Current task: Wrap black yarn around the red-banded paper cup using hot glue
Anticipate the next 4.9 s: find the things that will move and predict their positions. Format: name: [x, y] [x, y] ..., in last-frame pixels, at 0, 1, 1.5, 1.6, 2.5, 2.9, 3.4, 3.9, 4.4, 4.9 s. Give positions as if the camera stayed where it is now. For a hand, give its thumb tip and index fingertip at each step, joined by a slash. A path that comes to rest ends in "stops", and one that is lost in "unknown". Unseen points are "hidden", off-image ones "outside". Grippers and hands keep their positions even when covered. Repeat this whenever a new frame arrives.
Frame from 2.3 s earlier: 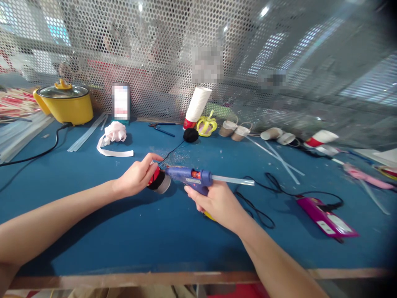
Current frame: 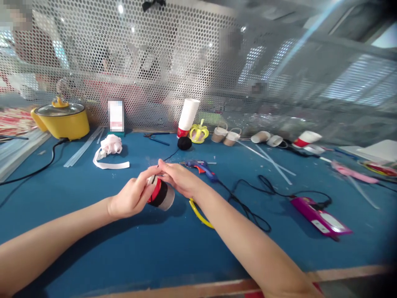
red-banded paper cup wrapped in black yarn: [161, 193] [160, 196] [162, 199] [162, 200] [162, 197] [159, 188] [160, 203] [157, 196] [154, 188] [156, 191]
blue hot glue gun: [201, 166] [201, 166] [201, 166] [201, 166] [201, 166] [201, 166] [201, 166] [199, 167] [206, 158] [188, 182]
left hand: [152, 186]/[161, 169] [153, 180]/[159, 164] [153, 186]/[161, 167] [152, 187]/[161, 167] [152, 186]/[161, 168] [154, 174]/[159, 164] [160, 182]/[164, 188] [156, 179]/[154, 184] [151, 174]/[149, 178] [153, 174]/[151, 179]
right hand: [157, 161]/[149, 173] [167, 160]/[167, 170] [160, 170]/[162, 179] [159, 172]/[160, 181] [153, 173]/[161, 184] [162, 194]/[155, 177] [169, 160]/[151, 178] [203, 172]/[205, 173] [201, 168]/[202, 172] [182, 193]/[185, 197]

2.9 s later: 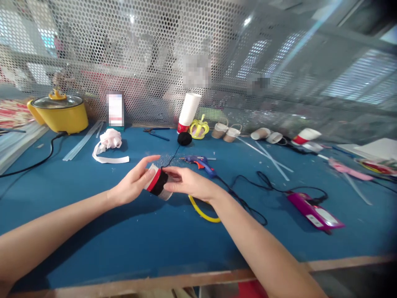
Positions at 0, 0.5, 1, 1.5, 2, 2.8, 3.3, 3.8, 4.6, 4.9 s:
red-banded paper cup wrapped in black yarn: [159, 182] [161, 196] [158, 190] [155, 182] [157, 185] stops
blue hot glue gun: [201, 163] [201, 163] [199, 162] [208, 153] [189, 176] [186, 188] [185, 188] [185, 188] [187, 185] [187, 185]
left hand: [155, 168]/[159, 158] [160, 176]/[164, 182] [157, 173]/[155, 178] [151, 168]/[149, 172] [154, 168]/[151, 173] [154, 166]/[152, 172] [154, 167]/[152, 172] [154, 167]/[152, 173] [153, 171]/[152, 175] [154, 171]/[153, 174]
right hand: [163, 188]/[156, 171] [170, 155]/[152, 172] [203, 167]/[205, 169] [202, 163]/[203, 167] [182, 187]/[186, 191] [180, 195]/[179, 194] [180, 196]/[178, 191] [180, 198]/[182, 198] [181, 194]/[183, 197] [181, 195]/[183, 198]

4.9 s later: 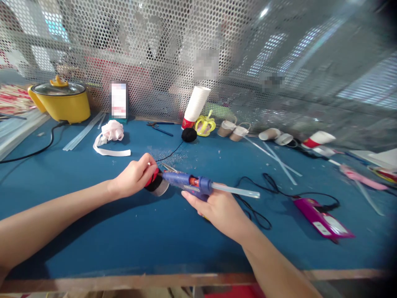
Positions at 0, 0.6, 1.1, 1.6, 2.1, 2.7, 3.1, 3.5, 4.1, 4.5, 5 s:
blue hot glue gun: [190, 183] [190, 185] [187, 190] [192, 176] [192, 175] [193, 175] [194, 176] [194, 177] [189, 188] [194, 175] [196, 166]
right hand: [184, 192]/[185, 196] [183, 193]/[185, 196] [182, 196]/[186, 201] [185, 185]/[188, 192] [184, 185]/[186, 189] [185, 186]/[187, 190] [185, 187]/[190, 196] [185, 188]/[190, 194] [182, 196]/[183, 198] [185, 186]/[191, 193] [188, 175]/[194, 189]

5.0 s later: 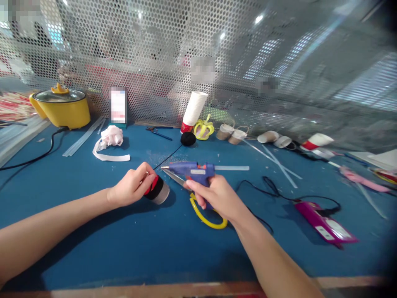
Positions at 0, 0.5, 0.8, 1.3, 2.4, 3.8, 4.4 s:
red-banded paper cup wrapped in black yarn: [157, 189] [159, 185] [160, 187] [160, 187] [164, 194] [155, 183] [158, 191]
blue hot glue gun: [195, 172] [201, 159] stops
black yarn ball: [188, 139] [188, 139] [188, 139] [188, 139] [188, 139] [188, 139] [178, 130]
left hand: [153, 176]/[151, 179] [151, 172]/[150, 175] [153, 176]/[152, 178] [156, 171]/[155, 171] [155, 182]/[155, 181] [156, 163]/[148, 176] [162, 170]/[151, 185]
right hand: [187, 181]/[193, 194] [200, 160]/[204, 166] [163, 155]/[158, 168] [171, 153]/[170, 160] [158, 167]/[164, 177] [160, 182]/[163, 175] [176, 132]/[179, 131]

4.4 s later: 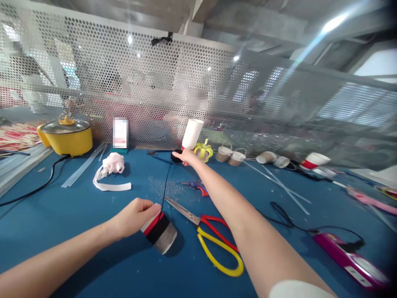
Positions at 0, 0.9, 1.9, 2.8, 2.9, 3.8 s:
red-banded paper cup wrapped in black yarn: [159, 230] [160, 227] [161, 246] [157, 229] [156, 228] [156, 225]
blue hot glue gun: [197, 186] [198, 191] hidden [207, 179] [216, 181] [192, 237]
black yarn ball: [177, 156] [139, 158] [162, 148] [167, 156] stops
left hand: [163, 204]/[152, 221] [164, 204]/[161, 224] [172, 219]/[159, 241] [160, 207]/[148, 225] [158, 206]/[146, 223] [156, 202]/[146, 219]
right hand: [175, 157]/[177, 156] [196, 185]/[197, 184] [164, 150]/[166, 148] [209, 187]/[210, 179] [207, 186]/[206, 184] [187, 237]/[188, 243]

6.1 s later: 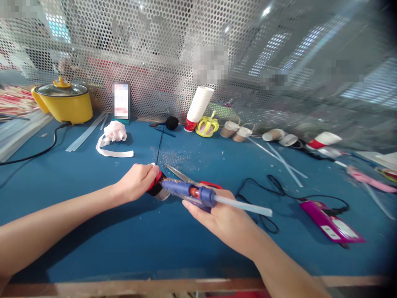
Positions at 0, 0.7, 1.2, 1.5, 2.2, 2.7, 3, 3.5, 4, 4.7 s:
blue hot glue gun: [192, 193] [197, 181] [194, 191] [190, 195] [198, 184] [197, 176] [210, 153] [212, 158] [215, 163] hidden
right hand: [186, 199]/[189, 203] [189, 190]/[191, 198] [186, 199]/[189, 201] [185, 202]/[189, 205] [190, 194]/[192, 200] [188, 186]/[191, 193] [202, 160]/[206, 162] [180, 146]/[189, 160] [173, 146]/[172, 153] [175, 146]/[174, 154]

